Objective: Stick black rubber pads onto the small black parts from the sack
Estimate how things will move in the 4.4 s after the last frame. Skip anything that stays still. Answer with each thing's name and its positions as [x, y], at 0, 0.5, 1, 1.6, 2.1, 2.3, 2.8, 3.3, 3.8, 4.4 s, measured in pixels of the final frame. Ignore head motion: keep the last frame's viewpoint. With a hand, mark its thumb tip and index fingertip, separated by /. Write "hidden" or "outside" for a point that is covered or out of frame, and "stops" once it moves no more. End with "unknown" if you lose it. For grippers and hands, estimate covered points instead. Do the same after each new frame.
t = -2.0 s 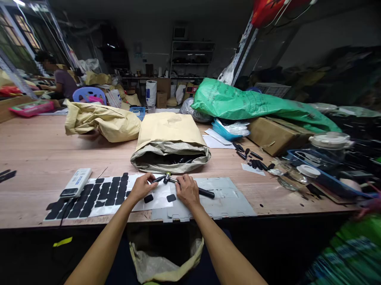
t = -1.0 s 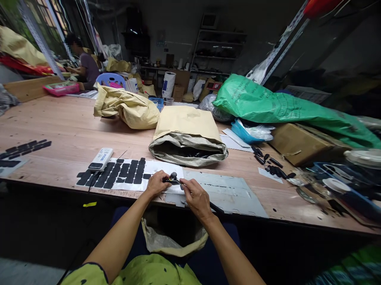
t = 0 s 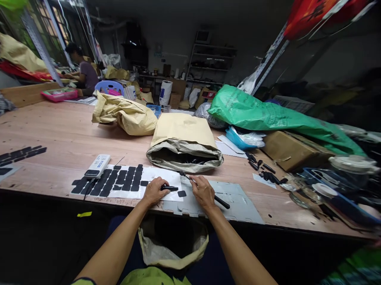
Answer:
small hammer with black handle: [205, 190] [202, 187] [203, 186] [203, 186] [203, 186] [202, 186] [204, 187] [202, 194] [196, 200] [204, 190]
slim black plastic part: [169, 188] [177, 199] [172, 235] hidden hidden hidden hidden hidden hidden hidden
slim black plastic part: hidden hidden hidden hidden hidden [177, 167] [171, 187] stops
left hand: [168, 189]/[169, 187] [175, 201]/[176, 200] [174, 240]/[174, 232] [181, 156]/[179, 156] [180, 155]/[178, 158] [176, 168]/[174, 169] [174, 190]/[172, 186] stops
right hand: [193, 180]/[189, 176] [192, 180]/[190, 177] [192, 180]/[190, 177] [192, 180]/[190, 178] [192, 180]/[191, 178] [192, 180]/[190, 179] [191, 180]/[190, 178] [190, 184]/[187, 181] [184, 190]/[180, 186] [194, 181]/[191, 178]

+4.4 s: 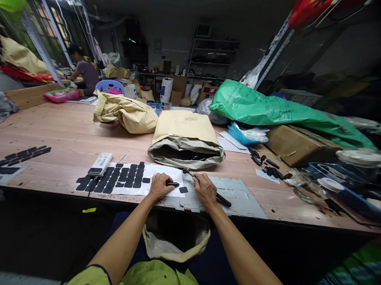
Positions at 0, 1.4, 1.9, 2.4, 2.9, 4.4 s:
small hammer with black handle: [206, 187] [209, 186] [208, 186] [210, 188] [208, 186] [198, 198]
slim black plastic part: [171, 184] [171, 179] [180, 236] hidden hidden hidden
slim black plastic part: hidden hidden hidden hidden [195, 155] [173, 184]
left hand: [173, 186]/[173, 183] [173, 180]/[173, 183] [181, 239]/[181, 238] [198, 172]/[197, 172] [194, 157]/[192, 157] [173, 187]/[173, 183]
right hand: [196, 178]/[193, 175] [196, 179]/[195, 178] [196, 179]/[196, 178] [195, 180]/[196, 179] [195, 179]/[196, 178] [187, 188]/[183, 181]

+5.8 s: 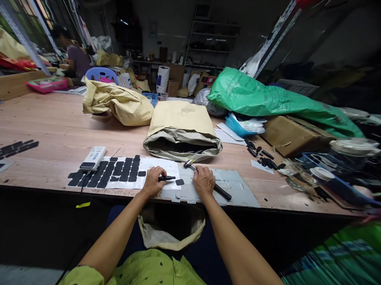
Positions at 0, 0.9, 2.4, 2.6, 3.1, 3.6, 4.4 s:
small hammer with black handle: [208, 180] [208, 180] [192, 194] [190, 195] [193, 195] [205, 181] [205, 180]
left hand: [163, 182]/[165, 178] [190, 150]/[190, 151] [168, 180]/[168, 176] stops
right hand: [196, 172]/[196, 168] [196, 171]/[195, 168] [181, 181]/[177, 175] [179, 182]/[175, 175] [183, 183]/[178, 177] [194, 172]/[191, 168] [192, 173]/[192, 169]

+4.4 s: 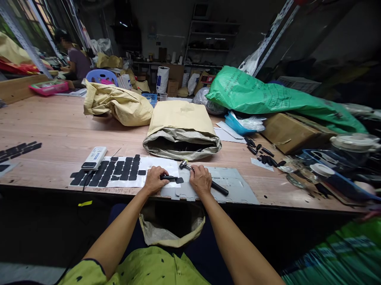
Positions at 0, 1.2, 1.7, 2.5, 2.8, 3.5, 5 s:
small hammer with black handle: [204, 178] [205, 179] [204, 178] [204, 178] [197, 184] [196, 189] [205, 177]
slim black plastic part: hidden hidden [186, 148] [170, 173] [170, 173] [170, 173] [177, 222]
left hand: [168, 180]/[167, 176] [188, 150]/[188, 151] [188, 149]/[187, 147] [173, 176]/[172, 171] [172, 176]/[172, 172] [172, 176]/[172, 173] [179, 223]/[179, 223]
right hand: [192, 171]/[192, 168] [192, 170]/[192, 168] [192, 170]/[192, 169] [193, 171]/[191, 168] [187, 173]/[184, 168] [186, 177]/[182, 172] [192, 169]/[192, 166]

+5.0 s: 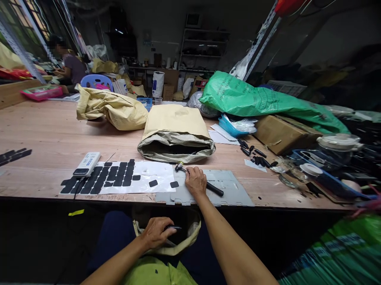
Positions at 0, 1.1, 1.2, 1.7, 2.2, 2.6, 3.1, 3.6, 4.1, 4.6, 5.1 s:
small hammer with black handle: [200, 180] [200, 179] [200, 179] [200, 180] [189, 192] [186, 194] [192, 196] [200, 181] stops
slim black plastic part: hidden hidden hidden [167, 179] [165, 178] [163, 178] [166, 179] [166, 180] [166, 180] [172, 228] hidden
left hand: [175, 229]/[175, 229] [164, 147]/[162, 148] [164, 152]/[163, 152] [166, 181]/[166, 177] [166, 182]/[166, 177] [165, 182]/[165, 179] [166, 182]/[166, 178] [164, 182]/[165, 179] [163, 183]/[165, 180] [172, 234]/[174, 225] [192, 155]/[191, 157]
right hand: [188, 173]/[187, 170] [188, 172]/[187, 170] [188, 172]/[188, 170] [188, 173]/[188, 169] [178, 181]/[175, 176] [174, 183]/[171, 178] [180, 182]/[177, 178] [189, 173]/[187, 170] stops

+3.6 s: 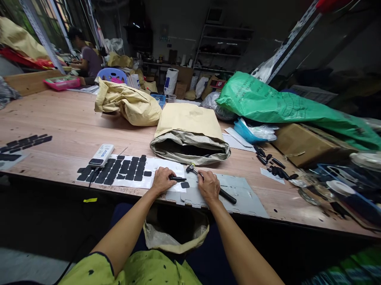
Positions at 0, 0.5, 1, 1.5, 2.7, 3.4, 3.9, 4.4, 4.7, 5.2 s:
small hammer with black handle: [211, 184] [211, 183] [212, 184] [212, 184] [212, 184] [199, 198] [202, 202] [212, 181] stops
slim black plastic part: [177, 179] [177, 179] [179, 227] hidden hidden hidden hidden hidden hidden hidden
slim black plastic part: hidden hidden hidden [207, 155] [177, 181] [175, 179] [175, 180] [177, 181] [177, 181] [187, 227]
left hand: [175, 181]/[176, 178] [173, 182]/[175, 179] [179, 233]/[181, 225] [206, 157]/[205, 158] [176, 183]/[176, 179] [175, 183]/[174, 180] [175, 183]/[176, 180] [174, 183]/[175, 179] [176, 183]/[175, 180] [184, 227]/[184, 225]
right hand: [200, 175]/[198, 171] [199, 175]/[199, 172] [199, 175]/[199, 172] [200, 175]/[199, 173] [199, 175]/[199, 172] [186, 185]/[183, 178] [191, 187]/[187, 180] [199, 171]/[197, 167] stops

